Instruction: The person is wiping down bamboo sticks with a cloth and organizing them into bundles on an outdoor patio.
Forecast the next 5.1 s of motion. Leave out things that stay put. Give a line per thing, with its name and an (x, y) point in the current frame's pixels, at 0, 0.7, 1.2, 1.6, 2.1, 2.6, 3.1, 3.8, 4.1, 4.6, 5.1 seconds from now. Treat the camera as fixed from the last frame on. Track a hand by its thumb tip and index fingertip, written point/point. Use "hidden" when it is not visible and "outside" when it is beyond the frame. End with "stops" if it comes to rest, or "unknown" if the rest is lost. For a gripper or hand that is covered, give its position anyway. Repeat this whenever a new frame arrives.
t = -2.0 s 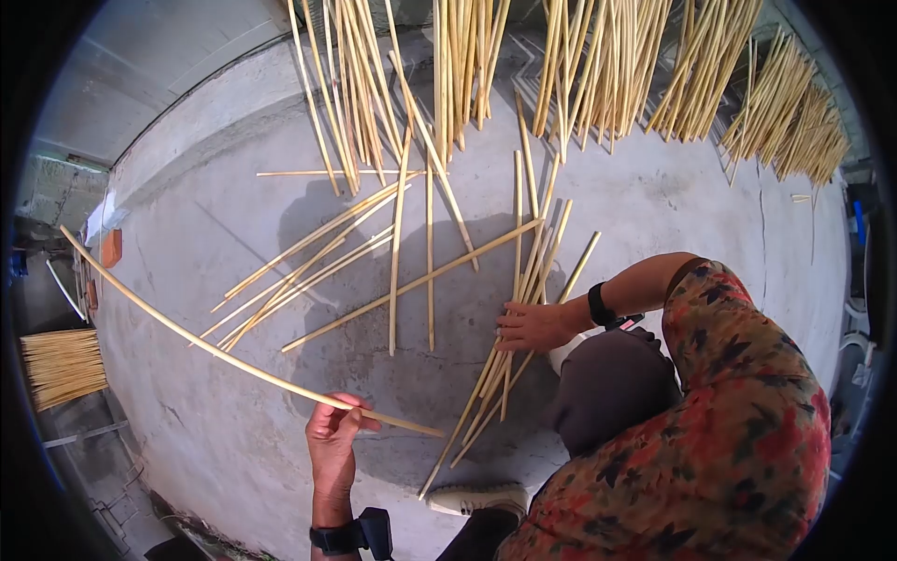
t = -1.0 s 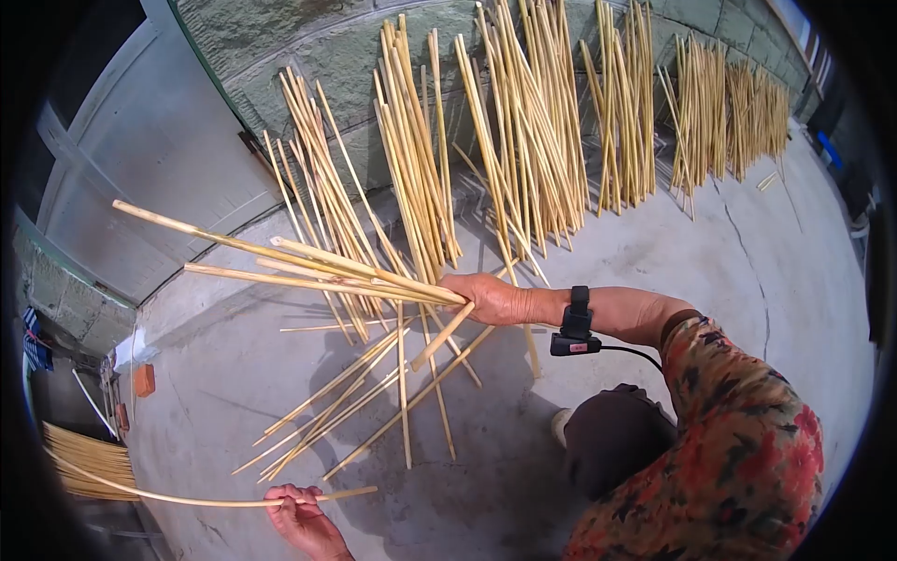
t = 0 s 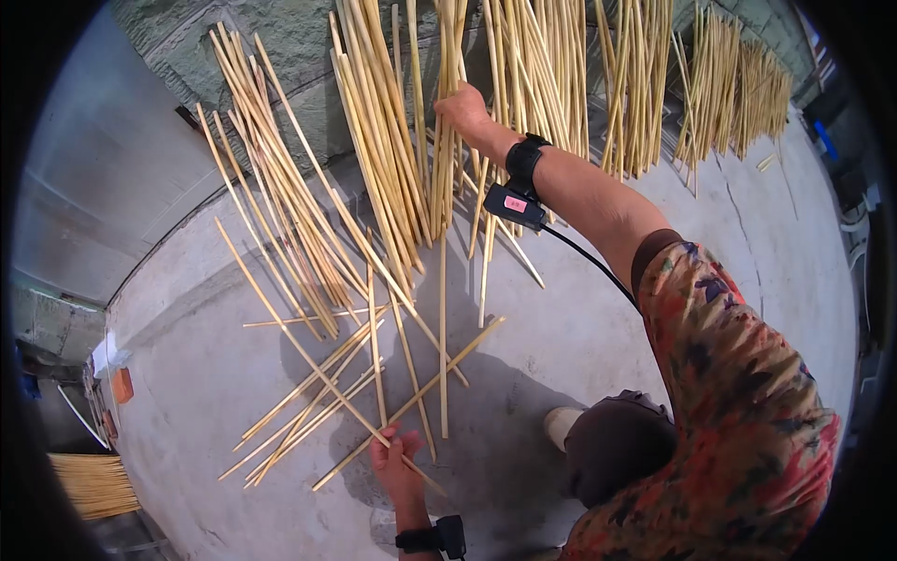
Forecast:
long curved bamboo stick: (320, 370) (339, 387) (344, 409) (348, 412) (348, 415) (342, 419) (355, 429) (344, 423) (316, 461) stops
handful of straight bamboo sticks: (448, 112) (444, 138) (437, 215) stops
straight pale bamboo stick: (443, 337) (443, 337) (443, 337) (443, 337) (443, 337) (443, 337) (443, 337) (447, 363) (409, 357) (472, 129) (477, 142)
left hand: (395, 438)/(391, 429) (400, 449)/(399, 441) (405, 462)/(403, 455) (409, 468)/(407, 461) (410, 470)/(407, 462) (407, 475)/(404, 468) (413, 478)/(410, 471) (409, 473)/(406, 466) (388, 493)/(382, 486) (388, 497)/(380, 491) (382, 491)/(377, 486)
right hand: (433, 103)/(442, 94) (435, 105)/(454, 121) (445, 123)/(462, 136) (451, 163)/(480, 168) (541, 164)/(541, 171) (477, 59)/(475, 74) (445, 57)/(445, 55) (455, 363)/(447, 364) (413, 363)/(402, 359) (460, 68)/(445, 66) (459, 112)/(465, 94)

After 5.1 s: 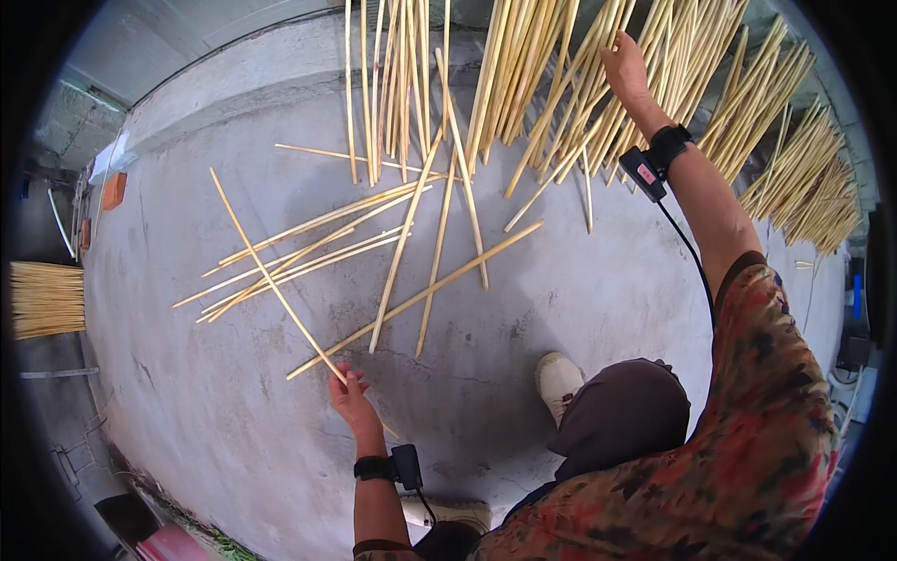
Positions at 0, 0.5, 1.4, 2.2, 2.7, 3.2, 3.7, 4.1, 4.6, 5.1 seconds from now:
long curved bamboo stick: (290, 311) (340, 271) (392, 253) (294, 337) (320, 355) (325, 347) (299, 300) (271, 266) (203, 303) (189, 333)
small bunch of three bamboo sticks: (443, 224) (443, 217) (447, 242) (506, 227) (658, 81) (600, 107) (622, 81) (581, 91) (553, 150) (567, 165)
long golden bamboo stick: (418, 297) (418, 297) (418, 297) (464, 370) (484, 382) (456, 382) (445, 372) (456, 350) (395, 312) (402, 287)
left hand: (349, 370)/(345, 362) (373, 334)/(366, 323) (425, 303)/(426, 301) (376, 369)/(375, 368) (382, 374)/(383, 384) (383, 369)/(380, 375) (372, 349)/(372, 357) (360, 337)/(359, 341) (283, 309)/(287, 315) (269, 320)/(277, 321)
right hand: (600, 41)/(610, 33) (468, 220)/(479, 211) (443, 254)/(455, 260) (535, 287)/(538, 287) (622, 112)/(616, 115) (589, 120)/(591, 122) (606, 86)/(602, 86) (546, 93)/(549, 93) (565, 121)/(573, 106) (554, 184)/(552, 165)

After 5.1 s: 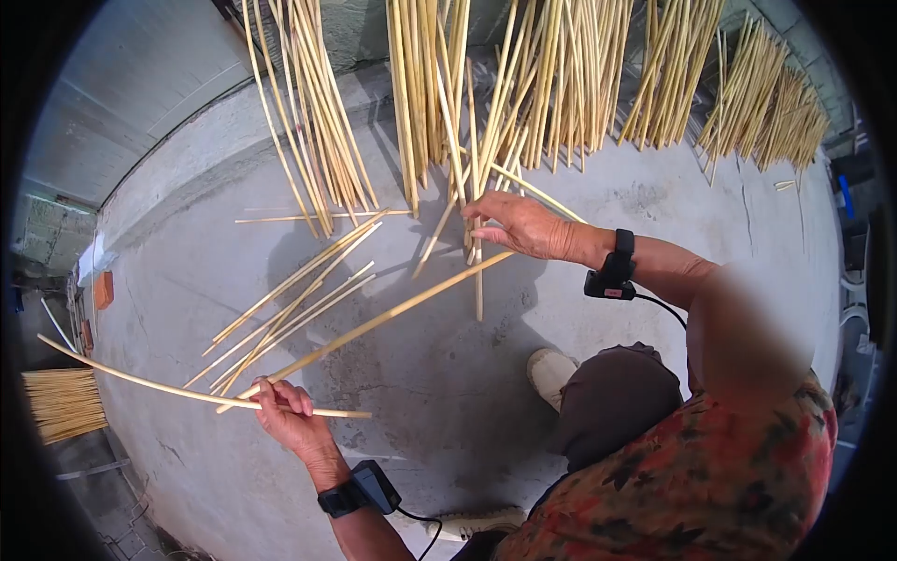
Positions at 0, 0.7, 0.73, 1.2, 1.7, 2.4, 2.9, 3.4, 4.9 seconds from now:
long curved bamboo stick: (196, 396) (212, 261) (207, 262) (74, 193) (115, 108) (202, 171) (269, 95) (303, 124) hidden
long golden bamboo stick: (385, 317) (525, 206) (518, 216) (585, 191) outside (480, 70) (469, 38) hidden hidden
large bundle of curved bamboo sticks: (315, 109) (315, 109) (315, 109) (315, 109) (315, 109) (315, 109) (315, 109) (331, 105) (234, 373)
short thin bamboo stick: (322, 216) (322, 216) (322, 216) (322, 216) (322, 216) (322, 216) (322, 216) (322, 216) (280, 248)
left hand: (262, 372)/(269, 372) (286, 314)/(297, 315) (277, 314)/(287, 316) (115, 340)/(124, 340) (93, 276)/(100, 293) (218, 241)/(225, 245) (291, 145)/(285, 130) (321, 118)/(330, 113) (239, 365)/(242, 364)
right hand: (495, 189)/(492, 171) (581, 234)/(581, 229) (578, 237)/(577, 232) (658, 218)/(657, 214) outside (453, 75)/(459, 79) (428, 90)/(460, 77) (323, 148)/(340, 124) (307, 250)/(302, 242)

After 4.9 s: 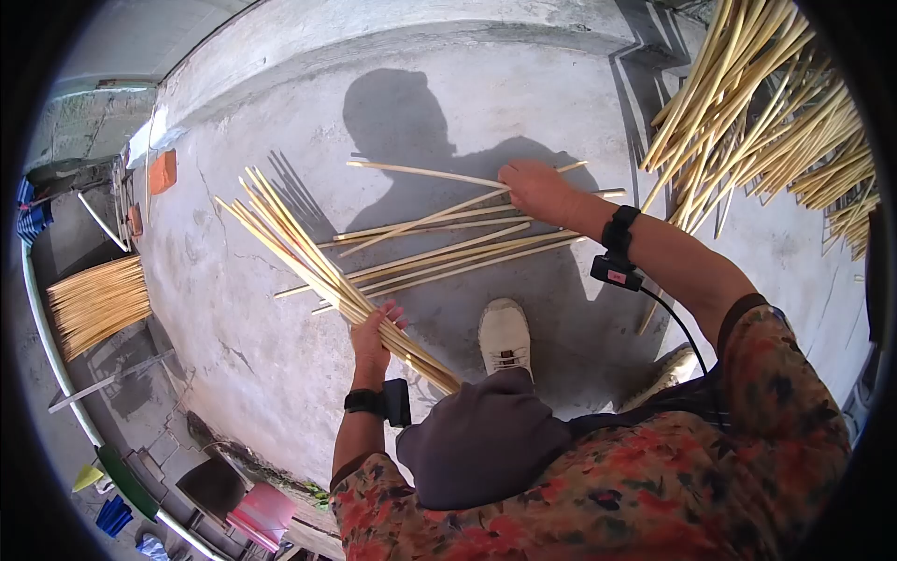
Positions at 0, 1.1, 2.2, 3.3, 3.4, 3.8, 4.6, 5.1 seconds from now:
large bundle of curved bamboo sticks: (350, 302) (445, 227) (220, 0) (681, 308) (683, 320) (650, 366) (677, 354) (697, 339)
pinkish tan bamboo stick: hidden hidden hidden (804, 148) (838, 129) hidden hidden hidden
handful of pale bamboo sticks: hidden hidden hidden (838, 120) (838, 120) (838, 120) (838, 120) (818, 102)
left hand: (379, 309)/(380, 305) (435, 223)/(445, 223) unknown
right hand: (513, 194)/(508, 182) (466, 249)/(463, 245) (705, 260)/(709, 256) (756, 222)/(753, 221) (791, 181)/(790, 176) (819, 108)/(821, 100) (820, 171)/(832, 169) (805, 161)/(812, 159)

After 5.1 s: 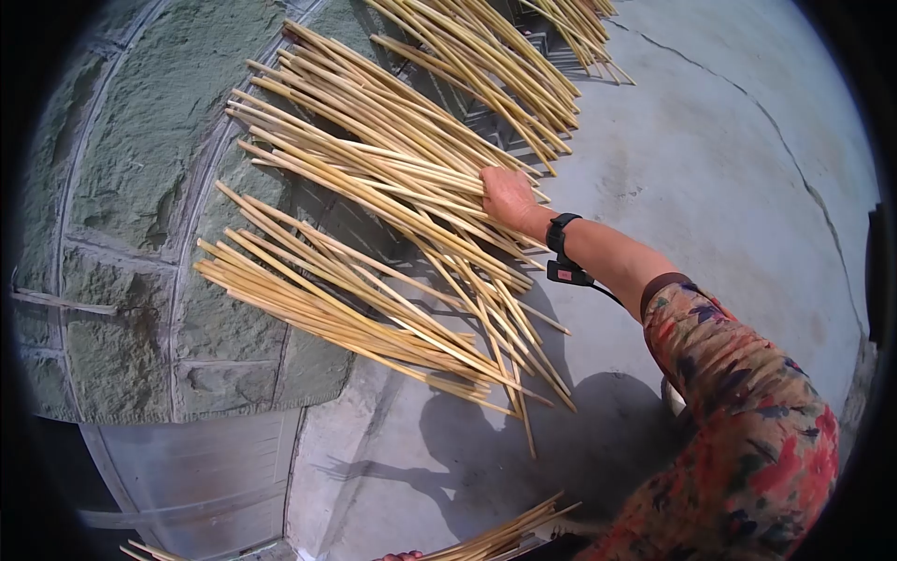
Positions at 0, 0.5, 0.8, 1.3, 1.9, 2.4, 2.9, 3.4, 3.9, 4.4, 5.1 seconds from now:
large bundle of curved bamboo sticks: (455, 550) (447, 548) (440, 553) outside outside outside outside outside outside outside outside
handful of pale bamboo sticks: (413, 171) (401, 176) (409, 145) (410, 182) (415, 173) (406, 193) (423, 150) (409, 170) (403, 191) (359, 186) (304, 167)
left hand: (384, 555)/(382, 549) (391, 557)/(389, 550) (390, 560)/(392, 558) outside/(390, 560) outside/(390, 555) outside/(389, 558) outside/(389, 558) outside outside stops
right hand: (490, 192)/(487, 176) (484, 199)/(483, 188) (464, 188)/(469, 180) (471, 226)/(473, 203) (472, 214)/(469, 204) (462, 232)/(461, 219) (463, 203)/(463, 198) (454, 220)/(454, 201) (457, 229)/(456, 216) (413, 219)/(407, 200) (358, 211)/(365, 198)

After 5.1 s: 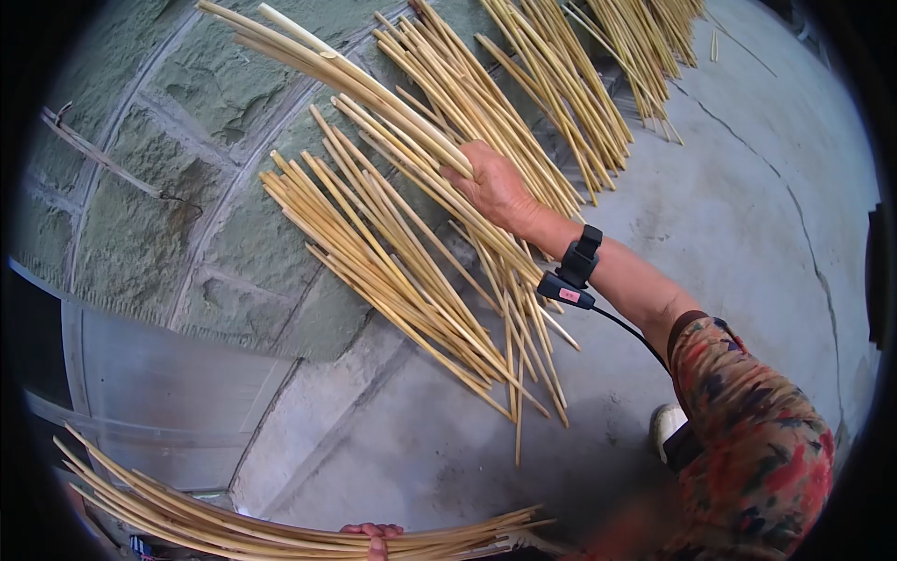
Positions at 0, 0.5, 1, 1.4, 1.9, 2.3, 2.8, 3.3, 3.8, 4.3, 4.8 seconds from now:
large bundle of curved bamboo sticks: (308, 543) (326, 518) (361, 525) (373, 529) (363, 539) (360, 529) (362, 525) (358, 532) (358, 541) (359, 537) (353, 543)
handful of pale bamboo sticks: (406, 119) (314, 497) (341, 509) (360, 521) hidden hidden hidden hidden hidden hidden hidden
pair of pale bamboo sticks: hidden hidden hidden hidden (502, 169) (466, 164) (444, 203) (452, 202) (454, 191) (333, 345) (450, 185)
left hand: (375, 536)/(363, 535) (386, 520)/(381, 502) (418, 522)/(397, 510) (409, 531)/(391, 515) (354, 550)/(354, 528) (373, 543)/(355, 516) (378, 537)/(352, 510) (360, 544)/(351, 512) (356, 550)/(352, 524) (363, 536)/(360, 512) (359, 551)/(357, 521)
right hand: (447, 170)/(454, 163) (355, 520)/(359, 505) (351, 538)/(334, 497) (372, 560)/(323, 502) (507, 187)/(513, 171) (511, 221)/(519, 219) (503, 244)/(504, 232) (513, 214)/(518, 212) (504, 229)/(509, 225) (411, 372)/(412, 355) (483, 243)/(490, 234)

